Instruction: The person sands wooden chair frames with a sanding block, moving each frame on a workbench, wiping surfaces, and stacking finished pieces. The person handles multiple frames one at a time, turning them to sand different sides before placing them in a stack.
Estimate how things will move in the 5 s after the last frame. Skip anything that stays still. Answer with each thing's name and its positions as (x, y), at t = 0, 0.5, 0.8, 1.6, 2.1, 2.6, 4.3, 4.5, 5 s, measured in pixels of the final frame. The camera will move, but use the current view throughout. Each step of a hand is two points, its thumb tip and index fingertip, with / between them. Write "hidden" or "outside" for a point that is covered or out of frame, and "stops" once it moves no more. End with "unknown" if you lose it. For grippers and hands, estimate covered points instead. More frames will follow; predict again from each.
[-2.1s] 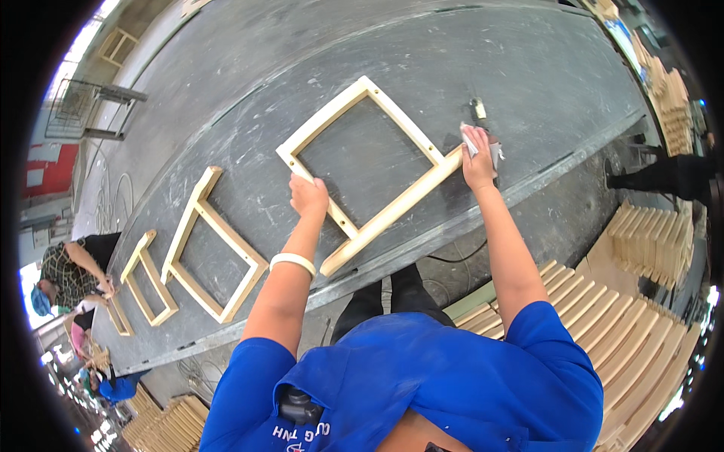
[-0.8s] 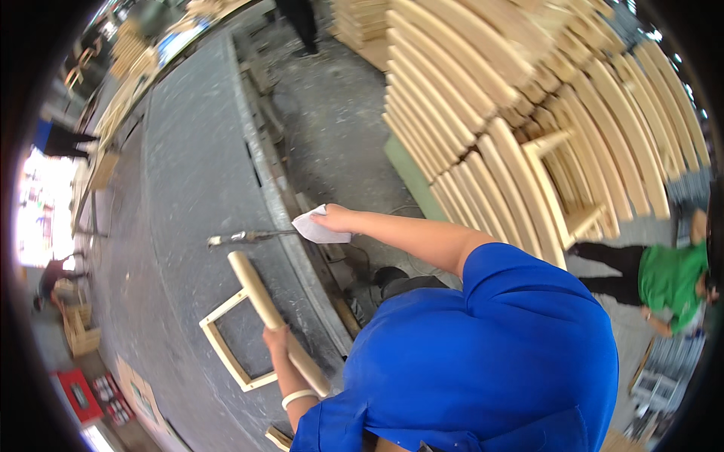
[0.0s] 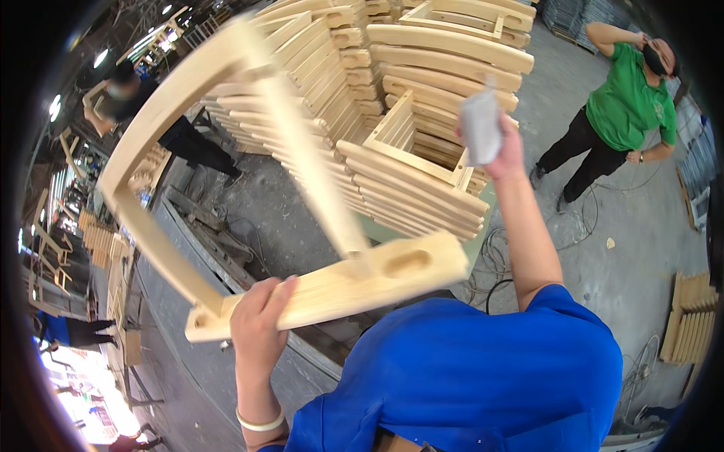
wooden chair side frame: (266, 203) (430, 147) (423, 140) (417, 139) (416, 144) (416, 144) hidden hidden hidden
folded sandpaper sheet: (481, 127) (506, 162) (479, 148) (452, 124) (372, 228) (306, 321) (260, 323) (274, 349) (328, 435)
air blow gun with hose: (236, 337) (236, 337) (236, 337) (236, 337) (236, 337) (236, 337) (236, 337) (236, 337) (340, 427)
left hand: (284, 311)/(291, 278) (387, 201)/(417, 194) (385, 175)/(408, 172) (407, 165)/(406, 134) (364, 224)/(366, 214) (301, 331)/(294, 326) outside outside outside
right hand: (501, 109)/(473, 102) (526, 154)/(506, 147) (499, 140)/(488, 138) (469, 111)/(461, 113) (390, 186)/(383, 172) (316, 309)/(312, 306) (249, 326)/(252, 324) (263, 353)/(264, 350) (321, 440)/(321, 437)

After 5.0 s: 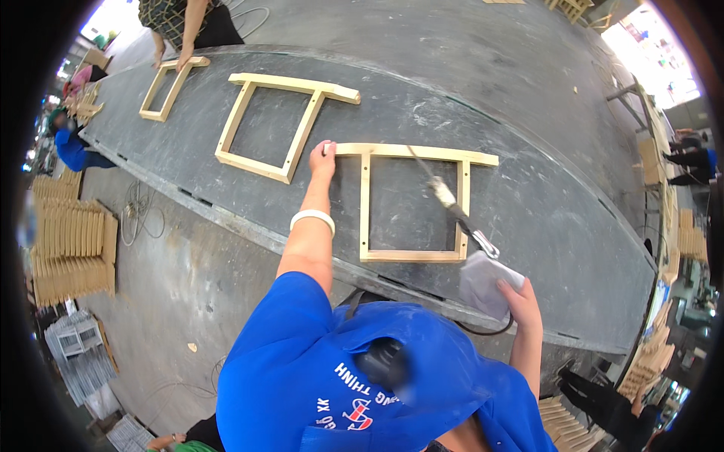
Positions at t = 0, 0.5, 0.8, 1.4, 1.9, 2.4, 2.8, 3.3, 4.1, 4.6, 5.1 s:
wooden chair side frame: (414, 198) (447, 207) (447, 207) (447, 207) (420, 195) (492, 170) (488, 183) (450, 182) (455, 189) (450, 196) (451, 197)
folded sandpaper sheet: (489, 285) (468, 284) (507, 292) (485, 262) (458, 296) (519, 316) (502, 342) (516, 345) (478, 305) (553, 262) (364, 214)
air blow gun with hose: (462, 217) (442, 211) (473, 231) (475, 232) (455, 251) (525, 265) (506, 285) (531, 312) (479, 266) (535, 273) (538, 278)
left hand: (332, 142)/(329, 141) (421, 134)/(439, 151) (497, 145)/(498, 175) (508, 175)/(514, 200) (412, 156)/(414, 146) (487, 139)/(516, 131) (494, 193)/(509, 158) (438, 228)/(441, 212) (367, 204)/(366, 189) (365, 219)/(364, 201) (325, 194)/(349, 198)
right hand: (498, 283)/(496, 272) (481, 293)/(479, 278) (531, 290)/(513, 263) (493, 276)/(471, 268) (464, 302)/(463, 288) (539, 325)/(539, 313) (522, 347)/(527, 327) (520, 343)/(526, 332) (489, 308)/(487, 302) (553, 261)/(557, 254) (373, 236)/(360, 213)

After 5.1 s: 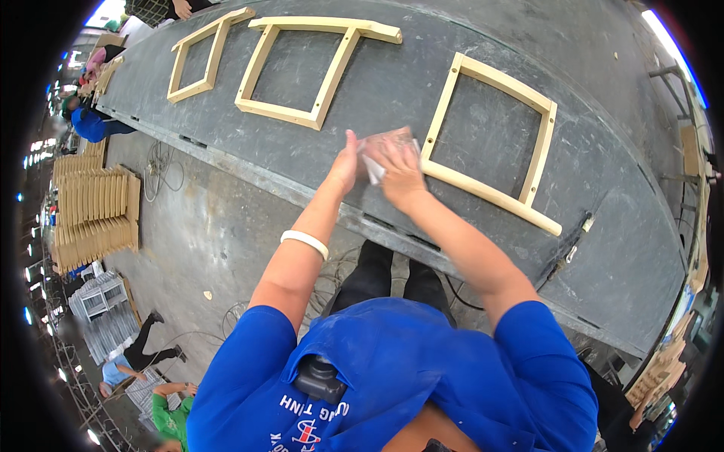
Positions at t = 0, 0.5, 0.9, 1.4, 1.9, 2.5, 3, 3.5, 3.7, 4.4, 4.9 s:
wooden chair side frame: (484, 141) (487, 139) (485, 140) (491, 143) (488, 145) (489, 140) (493, 139) (493, 136) (488, 136) (491, 137) (505, 148)
folded sandpaper sheet: (387, 153) (390, 151) (377, 152) (399, 157) (518, 199) (564, 224) (549, 218) (553, 155) (556, 112) (562, 109) (479, 82)
left hand: (344, 131)/(372, 137) (339, 121)/(379, 141) (329, 120)/(372, 141) (378, 99)/(385, 105) (430, 177)/(442, 166) (430, 176)/(442, 167) (451, 154)/(453, 129) (442, 166)/(433, 125) (442, 167)/(435, 127) (449, 173)/(440, 134) (462, 183)/(454, 140)
right hand: (397, 178)/(381, 151) (393, 185)/(377, 153) (374, 176)/(366, 149) (394, 176)/(393, 155) (515, 197)/(529, 184) (552, 215)/(563, 225) (535, 216)/(549, 211) (541, 155)/(557, 151) (542, 118)/(556, 114) (551, 110)/(562, 102) (468, 85)/(474, 66)

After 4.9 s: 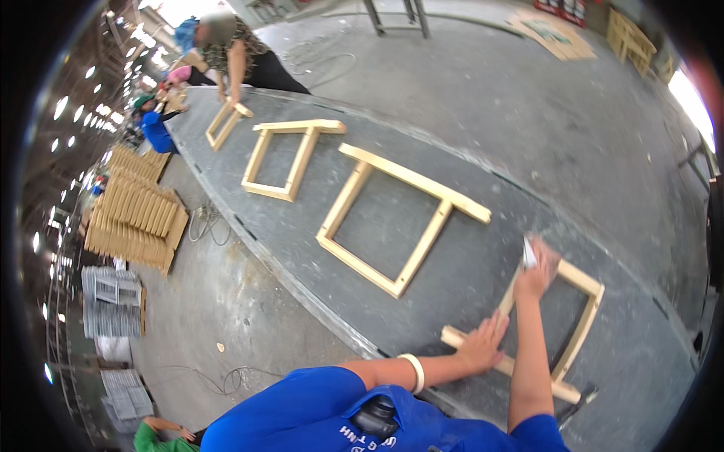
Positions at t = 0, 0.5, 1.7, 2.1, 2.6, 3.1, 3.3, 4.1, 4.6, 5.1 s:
wooden chair side frame: (543, 322) (545, 321) (540, 350) (542, 353) (547, 341) (542, 336) (542, 336) (542, 336) (541, 335) (543, 328)
folded sandpaper sheet: (534, 254) (518, 310) (557, 392) (581, 400) (566, 406) (557, 432) (501, 433) outside (420, 449) outside
air blow gun with hose: (579, 406) (579, 406) (579, 406) (579, 406) (583, 392) (587, 420) (536, 419) outside (438, 429) outside
left hand: (499, 352)/(502, 315) (501, 349)/(498, 310) (509, 323)/(515, 317) (516, 324)/(521, 322) (526, 307)/(526, 302) (562, 302)/(553, 281) (587, 373)/(575, 378) (563, 398)/(532, 436) (488, 353)/(496, 336) (473, 346)/(489, 337)
right hand: (524, 257)/(533, 239) (506, 325)/(511, 306) (549, 389)/(564, 381) (575, 408)/(578, 404) (572, 412)/(562, 405) (555, 441)/(549, 428) (513, 443)/(518, 429) outside outside/(434, 449) outside

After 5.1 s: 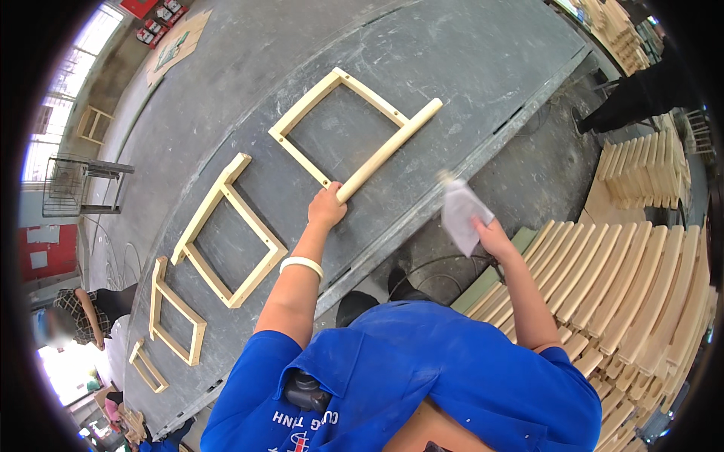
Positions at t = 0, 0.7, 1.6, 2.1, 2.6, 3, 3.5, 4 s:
wooden chair side frame: (348, 136) (350, 134) (357, 132) (545, 283) outside (561, 419) (556, 403) (550, 404)
folded sandpaper sheet: (464, 217) (442, 275) (414, 316) (419, 382) (383, 401) (379, 408) stops
air blow gun with hose: (449, 182) (404, 248) (442, 379) outside outside outside hidden hidden
left hand: (343, 203)/(340, 188) (350, 200)/(343, 187) (363, 157)/(371, 146) (497, 360)/(530, 321) unknown
right hand: (467, 221)/(462, 210) (450, 271)/(447, 262) (424, 320)/(422, 304) (425, 389)/(426, 379) (385, 406)/(375, 401) (377, 413)/(372, 406) stops

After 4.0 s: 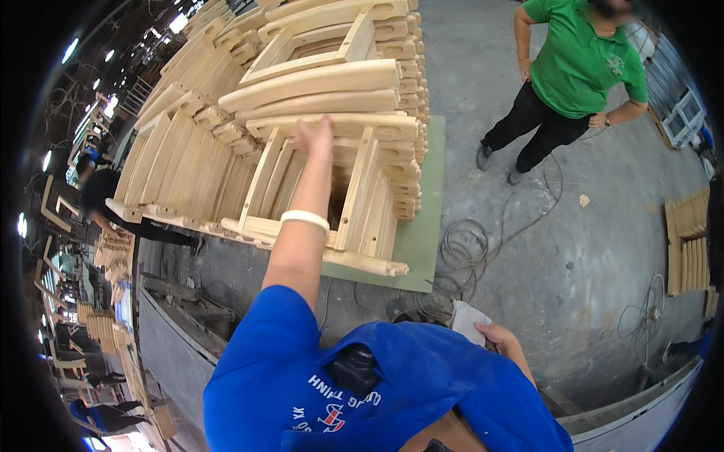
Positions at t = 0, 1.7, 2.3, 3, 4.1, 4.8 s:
folded sandpaper sheet: (469, 323) (471, 323) (465, 314) (478, 287) (389, 177) (396, 298)
air blow gun with hose: hidden (488, 346) (489, 335) (489, 311) (389, 163) (371, 279)
left hand: (333, 117)/(303, 117) (390, 151)/(382, 144) (347, 206)/(338, 188) (362, 182)/(358, 185) (369, 154)/(387, 175) (274, 392)/(273, 386)
right hand: (474, 324)/(472, 328) (475, 323)/(471, 325) (471, 312)/(468, 317) (481, 290)/(474, 286) (386, 182)/(381, 181) (405, 296)/(395, 292)

